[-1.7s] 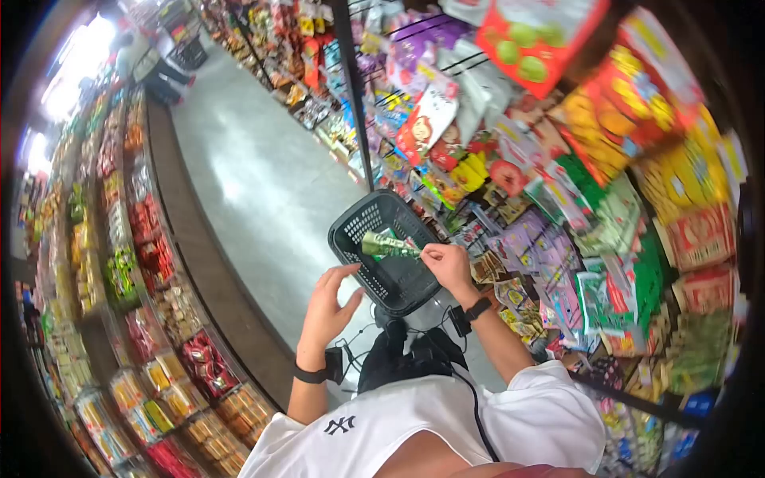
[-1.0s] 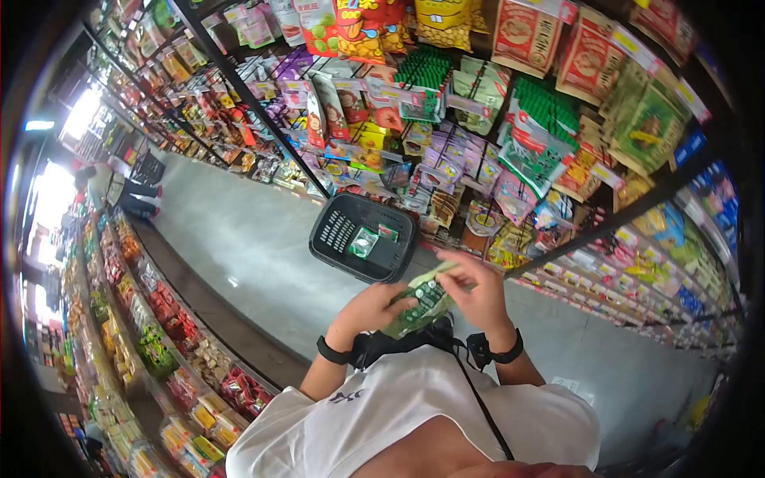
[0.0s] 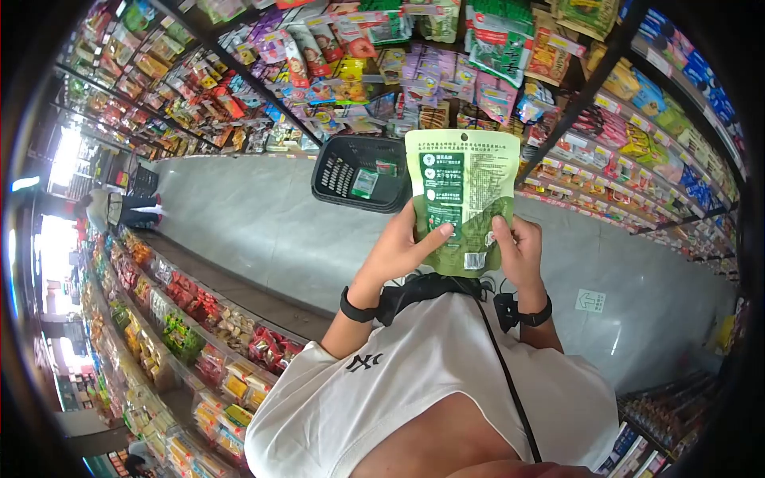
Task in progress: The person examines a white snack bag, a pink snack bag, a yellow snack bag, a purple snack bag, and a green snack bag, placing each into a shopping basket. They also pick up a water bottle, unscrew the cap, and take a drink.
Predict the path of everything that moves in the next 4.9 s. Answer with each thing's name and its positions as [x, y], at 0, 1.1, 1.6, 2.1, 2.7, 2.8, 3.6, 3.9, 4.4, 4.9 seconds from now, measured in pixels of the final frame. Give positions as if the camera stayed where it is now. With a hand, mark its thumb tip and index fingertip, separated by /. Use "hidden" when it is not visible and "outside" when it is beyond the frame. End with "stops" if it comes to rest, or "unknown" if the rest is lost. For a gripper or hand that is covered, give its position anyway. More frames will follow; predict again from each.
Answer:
light green snack pouch: [461, 201] [564, 213] [446, 199] [414, 173] [465, 112] [469, 109] [387, 84] [331, 93] [296, 97] [308, 93]
left hand: [446, 224]/[441, 200] [547, 227]/[540, 204] [416, 221]/[419, 196] [383, 200]/[391, 173] [435, 129]/[443, 115] [440, 124]/[448, 114] [355, 98]/[368, 93] [306, 106]/[319, 101] [275, 113]/[288, 109] [288, 110]/[300, 106]
right hand: [494, 218]/[491, 229] [584, 234]/[575, 243] [475, 219]/[475, 231] [444, 186]/[446, 199] [497, 117]/[497, 137] [500, 114]/[500, 134] [415, 86]/[413, 104] [357, 87]/[361, 106] [313, 87]/[322, 105] [326, 82]/[338, 99]

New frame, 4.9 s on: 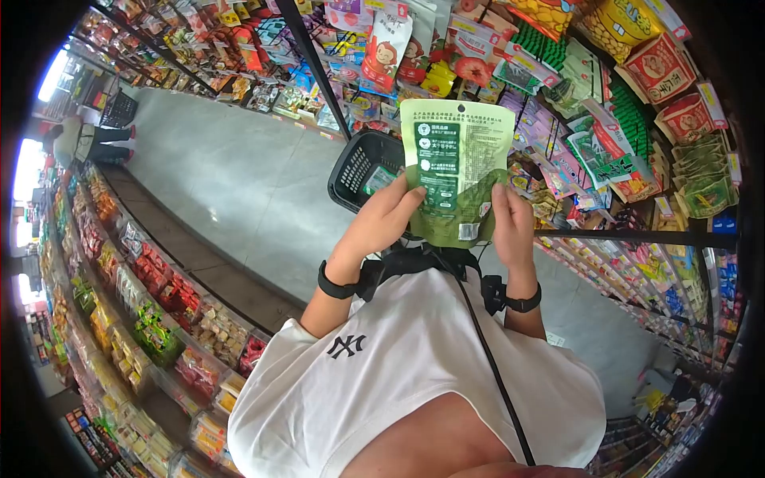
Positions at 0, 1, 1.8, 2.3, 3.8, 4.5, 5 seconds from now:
light green snack pouch: [455, 172] [603, 229] [578, 191] [554, 178] [578, 127] [575, 90] [574, 87]
left hand: [420, 191]/[429, 179] [586, 241]/[591, 223] [579, 216]/[577, 197] [552, 213]/[557, 134] [585, 130]/[579, 86] [545, 154]/[541, 136] [464, 219]/[458, 198]
right hand: [497, 183]/[493, 205] [624, 248]/[613, 260] [598, 199]/[597, 178] [546, 173]/[546, 154] [589, 123]/[582, 121] [592, 91]/[585, 97] [563, 134]/[567, 128]

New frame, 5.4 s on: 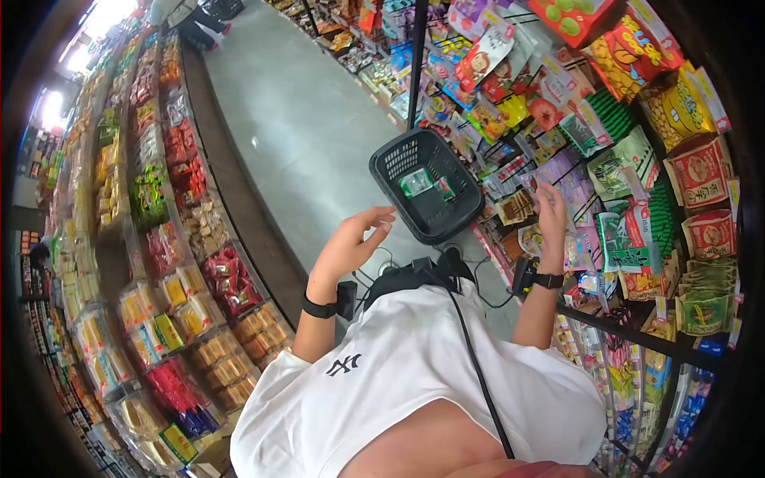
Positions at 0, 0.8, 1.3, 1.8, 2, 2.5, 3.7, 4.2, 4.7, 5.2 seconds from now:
green and white sunflower seed bag: [416, 183] [416, 183] [416, 183] [416, 183] [416, 183] [415, 182] [376, 158] [426, 325] [459, 384] [530, 403]
left hand: [388, 227]/[395, 210] [325, 156]/[329, 146] [341, 121]/[345, 119] [337, 167]/[337, 165] [343, 171]/[344, 168] [352, 148]/[357, 146] [350, 153]/[357, 143] [392, 311]/[401, 303] [431, 371]/[439, 362] [517, 385]/[522, 379]
right hand: [539, 189]/[540, 185] [452, 115]/[452, 116] [428, 134]/[428, 138] [410, 191]/[415, 199] [413, 192]/[414, 199] [411, 183]/[416, 188] [394, 178]/[428, 173] [402, 348]/[418, 348] [433, 401]/[443, 402] [504, 416]/[509, 421]

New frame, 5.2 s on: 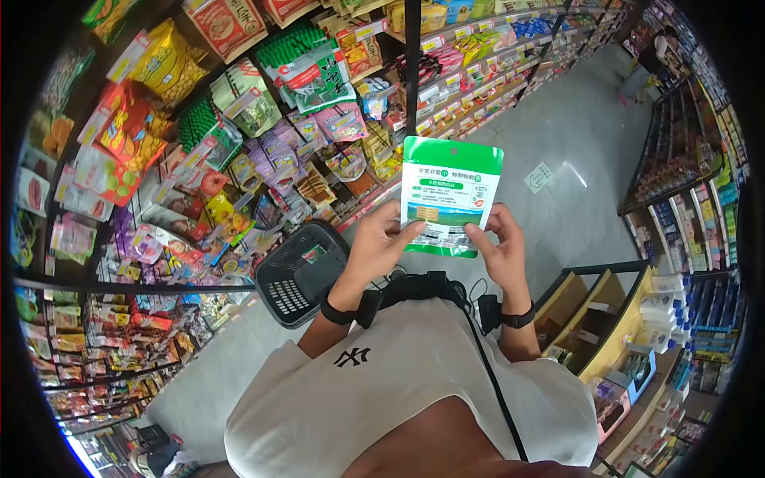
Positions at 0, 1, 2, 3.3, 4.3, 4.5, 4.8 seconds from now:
green and white sunflower seed bag: [449, 197] [509, 169] [427, 278] [497, 166] [338, 217] [302, 225] [277, 202]
left hand: [422, 223]/[418, 215] [506, 198]/[493, 192] [420, 319]/[410, 311] [507, 195]/[490, 181] [333, 246]/[321, 221] [316, 249]/[281, 233] [282, 229]/[255, 216]
right hand: [467, 227]/[475, 217] [535, 186]/[535, 176] [459, 293]/[461, 280] [522, 171]/[522, 168] [350, 237]/[326, 228] [325, 208]/[310, 227] [292, 214]/[284, 210]

